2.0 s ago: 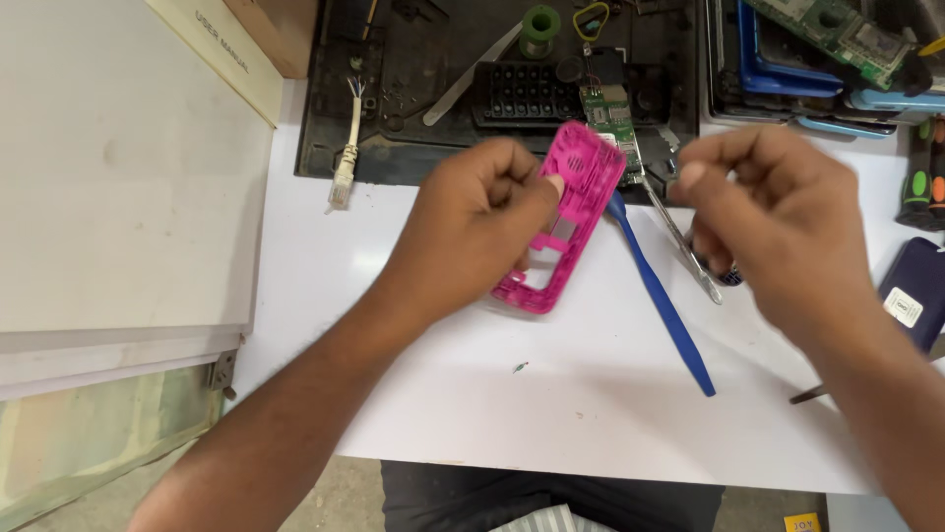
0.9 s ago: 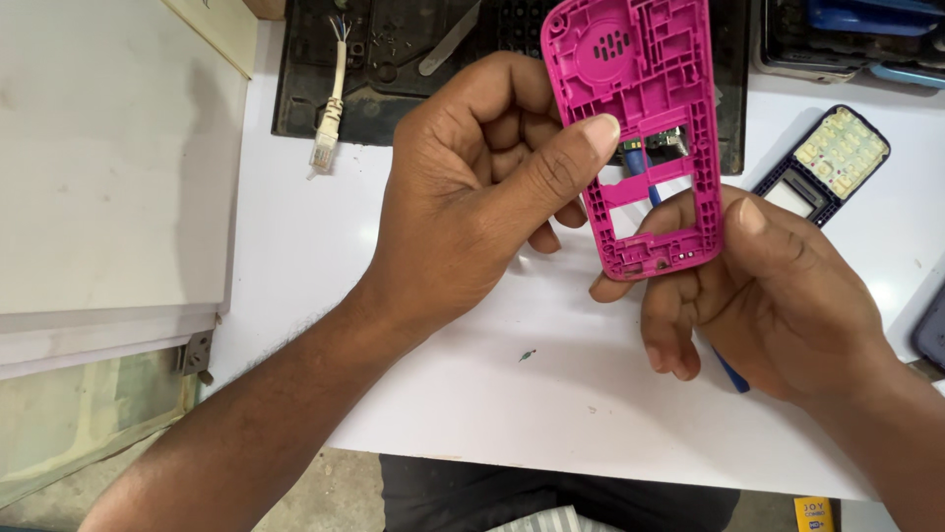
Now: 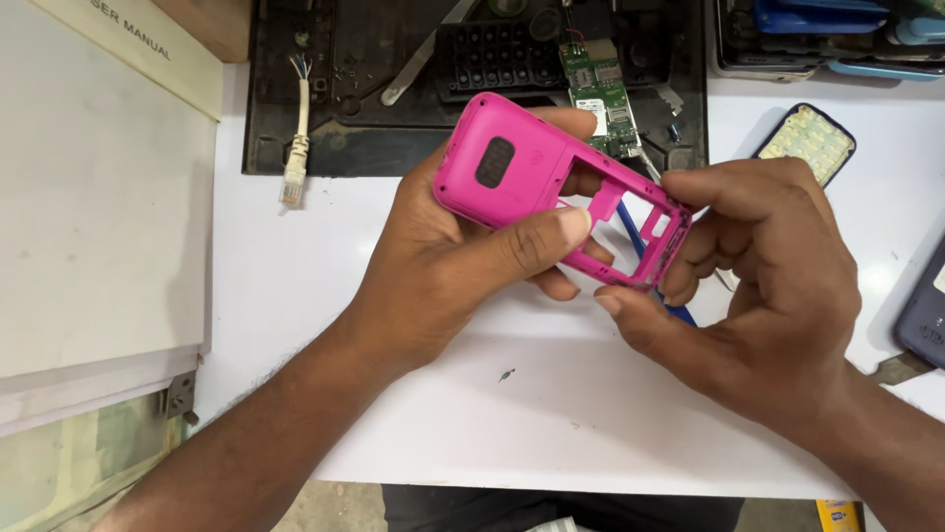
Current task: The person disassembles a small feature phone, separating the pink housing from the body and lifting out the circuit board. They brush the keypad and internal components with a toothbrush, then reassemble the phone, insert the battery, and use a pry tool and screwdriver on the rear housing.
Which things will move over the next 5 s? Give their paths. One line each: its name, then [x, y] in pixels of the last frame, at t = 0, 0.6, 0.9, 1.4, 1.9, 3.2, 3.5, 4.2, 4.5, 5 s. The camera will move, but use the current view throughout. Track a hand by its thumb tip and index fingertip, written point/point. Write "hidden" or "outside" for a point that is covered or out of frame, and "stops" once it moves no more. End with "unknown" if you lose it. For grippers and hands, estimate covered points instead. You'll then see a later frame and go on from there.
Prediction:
pink phone housing: [561, 195] [515, 219] [510, 227] [530, 253] [520, 328] stops
dark blue phone front with keypad: [800, 151] [800, 151] [770, 202] [809, 177] [718, 162] [585, 120] hidden hidden hidden [666, 162]
left hand: [569, 223]/[578, 127] [508, 228]/[506, 156] [529, 211]/[513, 140] [540, 203]/[498, 162] [596, 245]/[584, 149] [516, 152]/[513, 144] [399, 89]/[392, 78] unknown
right hand: [611, 288]/[679, 180] [803, 148]/[793, 90] [836, 213]/[751, 142] [836, 216]/[799, 114] [754, 243]/[776, 117] [753, 186]/[696, 168] [678, 190]/[666, 155] [626, 180]/[619, 146] [627, 182]/[637, 122] [696, 184]/[722, 162]

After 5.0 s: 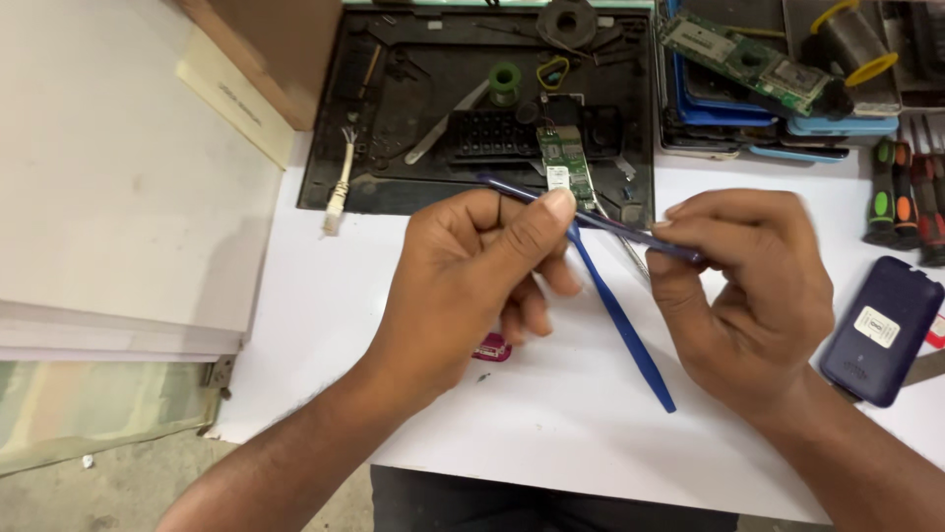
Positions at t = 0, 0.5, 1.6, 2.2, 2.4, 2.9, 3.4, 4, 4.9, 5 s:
dark blue phone front with keypad: [594, 220] [594, 269] [569, 316] [581, 316] [598, 315] [589, 340] [609, 284] [622, 272] stops
left hand: [547, 213]/[544, 258] [563, 255]/[558, 242] [583, 257]/[594, 270] [579, 262]/[591, 267] [597, 280]/[597, 277] [605, 288]/[607, 295] [595, 288]/[606, 264] stops
right hand: [657, 249]/[674, 231] [688, 262]/[667, 260] [637, 295]/[661, 245] [639, 283]/[655, 241] [645, 276]/[668, 239] [632, 303]/[655, 255] [656, 271]/[661, 236] [646, 281]/[650, 233] [641, 286]/[639, 240] [645, 285]/[642, 236]

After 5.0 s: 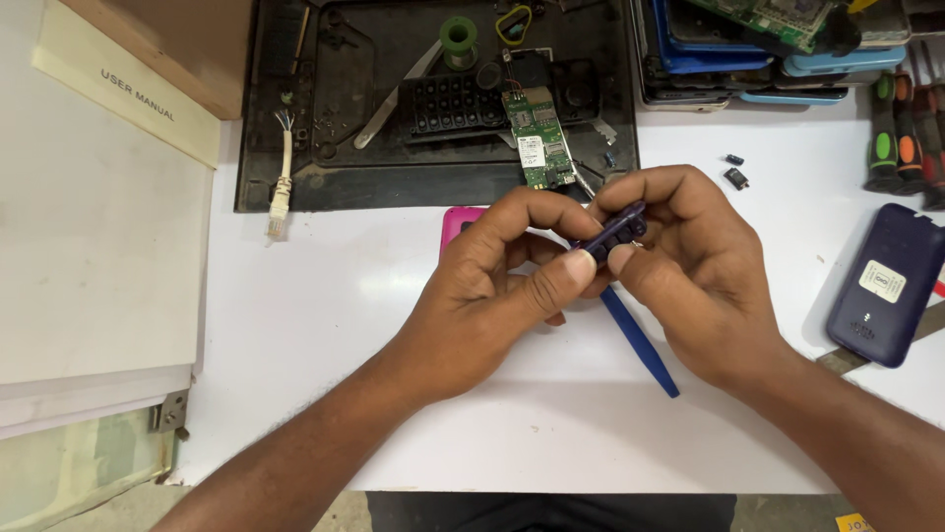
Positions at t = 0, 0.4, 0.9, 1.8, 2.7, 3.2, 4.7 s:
dark blue phone front with keypad: [598, 242] [568, 260] [558, 270] [563, 291] [562, 290] [565, 291] [550, 230]
blue toothbrush: [628, 322] [628, 322] [628, 322] [628, 322] [628, 322] [628, 322] [698, 353]
left hand: [571, 265]/[583, 237] [550, 215]/[572, 212] [561, 224]/[583, 219] [559, 240]/[588, 237] [564, 256]/[586, 255] [557, 237]/[596, 244] [579, 248]/[563, 191]
right hand: [621, 252]/[614, 198] [613, 237]/[634, 164] [610, 232]/[617, 187] [618, 246]/[616, 193] [623, 256]/[643, 215] [638, 258]/[659, 234] [607, 262]/[629, 249]

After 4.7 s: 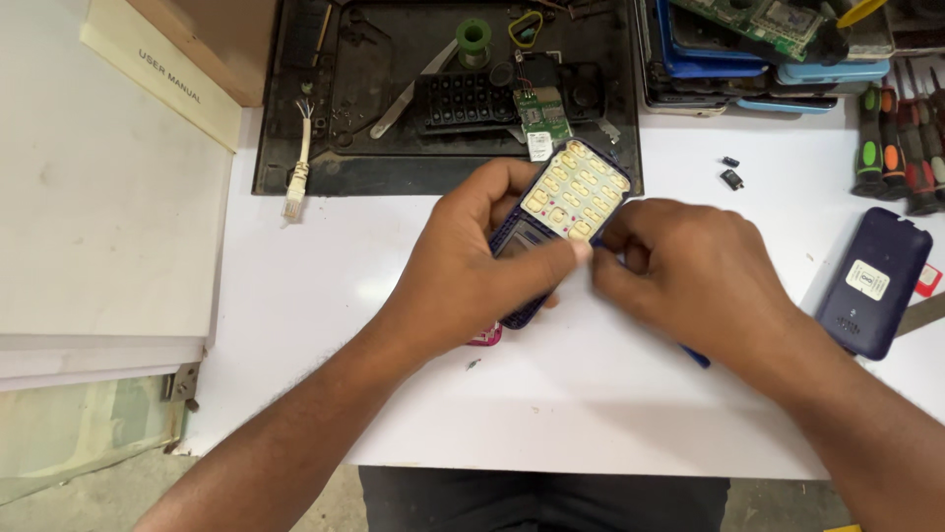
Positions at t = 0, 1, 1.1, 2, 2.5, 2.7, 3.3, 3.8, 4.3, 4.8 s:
dark blue phone front with keypad: [554, 229] [579, 320] [579, 320] [584, 320] [584, 320] [584, 321] [574, 325] stops
blue toothbrush: [691, 353] [709, 275] [705, 295] [687, 315] [705, 318] [704, 339] [724, 240] [697, 181] [697, 193] [692, 199]
green phone circuit board: [543, 121] [543, 121] [543, 121] [543, 121] [543, 121] [543, 121] [543, 121] [543, 121] [544, 150] [538, 147]
left hand: [581, 245]/[567, 192] [560, 366]/[569, 283] [548, 366]/[553, 276] [568, 370]/[569, 293] [566, 373]/[569, 296] [567, 378]/[565, 290] [513, 204]/[500, 188] [552, 190]/[532, 130] [519, 181]/[507, 143] [504, 172]/[503, 176]
right hand: [605, 265]/[627, 253] [720, 289]/[714, 258] [725, 314]/[718, 285] [710, 325]/[707, 308] [722, 327]/[722, 307] [718, 349]/[719, 329] [733, 245]/[747, 243] [707, 192]/[724, 190] [707, 207]/[725, 203] [701, 204]/[714, 198]

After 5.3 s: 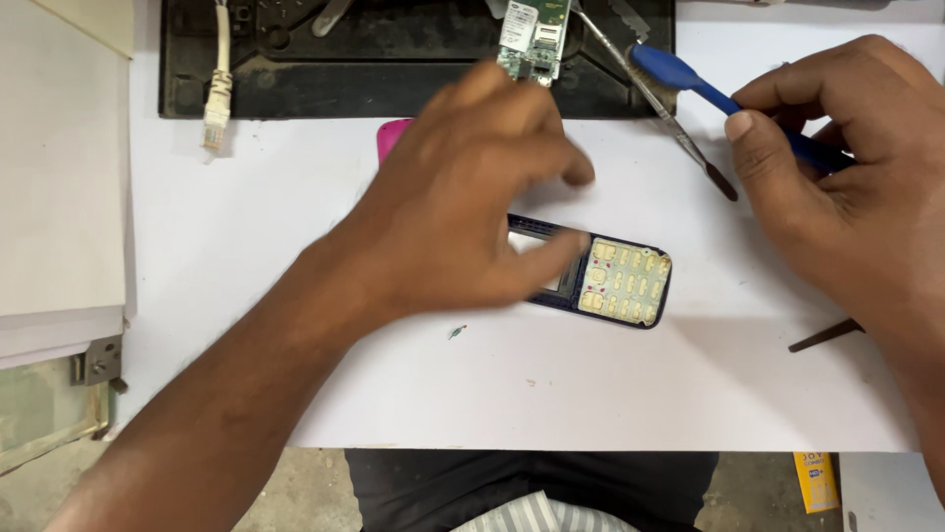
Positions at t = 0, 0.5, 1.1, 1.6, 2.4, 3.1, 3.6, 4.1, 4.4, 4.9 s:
blue toothbrush: [734, 109] [709, 210] [730, 276] [763, 300] [675, 321] [721, 356] [728, 341] [719, 320] [688, 284] [692, 327]
left hand: [566, 242]/[569, 186] [558, 325]/[566, 233] [565, 333]/[579, 245] [570, 335]/[583, 247] [562, 345]/[581, 249] [551, 345]/[577, 250] [559, 337]/[579, 244] [560, 337]/[579, 245] [560, 342]/[583, 244] [566, 342]/[585, 249]
right hand: [738, 120]/[753, 114] [727, 211]/[731, 195] [746, 292]/[750, 272] [773, 316]/[781, 300] [709, 348]/[708, 327] [734, 383]/[736, 365] [745, 363]/[755, 346] [742, 341]/[747, 319] [707, 301]/[713, 288] [718, 353]/[722, 331]

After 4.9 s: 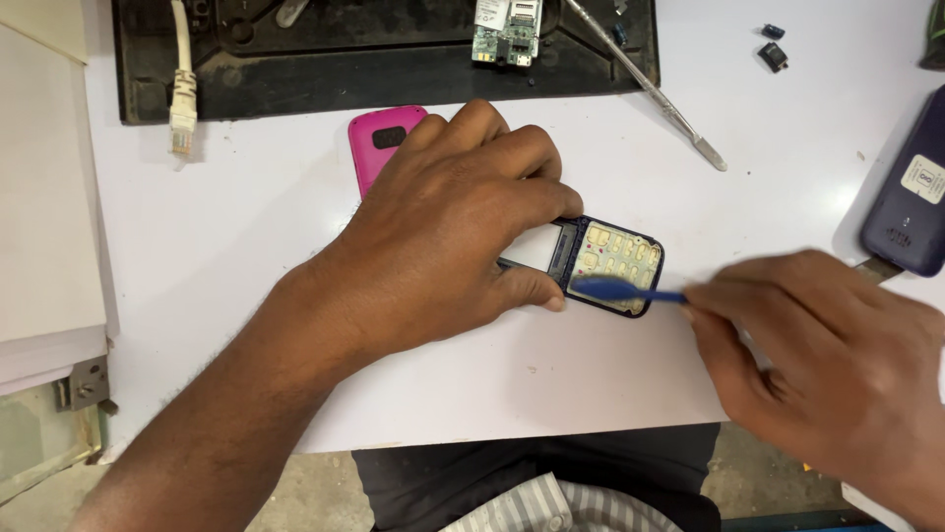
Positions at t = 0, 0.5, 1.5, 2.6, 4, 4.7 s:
dark blue phone front with keypad: [569, 259] [569, 259] [565, 257] [559, 248] [561, 262] [588, 250]
blue toothbrush: [682, 299] [697, 260] [718, 263] [688, 256] [726, 157] [770, 146]
left hand: [557, 324]/[571, 228] [558, 322]/[572, 229] [545, 320]/[561, 227] [548, 311]/[553, 210] [554, 309]/[556, 231] [574, 271]/[580, 243]
right hand: [710, 322]/[713, 300] [719, 281]/[724, 264] [741, 281]/[747, 265] [715, 272]/[713, 260] [742, 164]/[746, 158] [706, 236]/[706, 198]

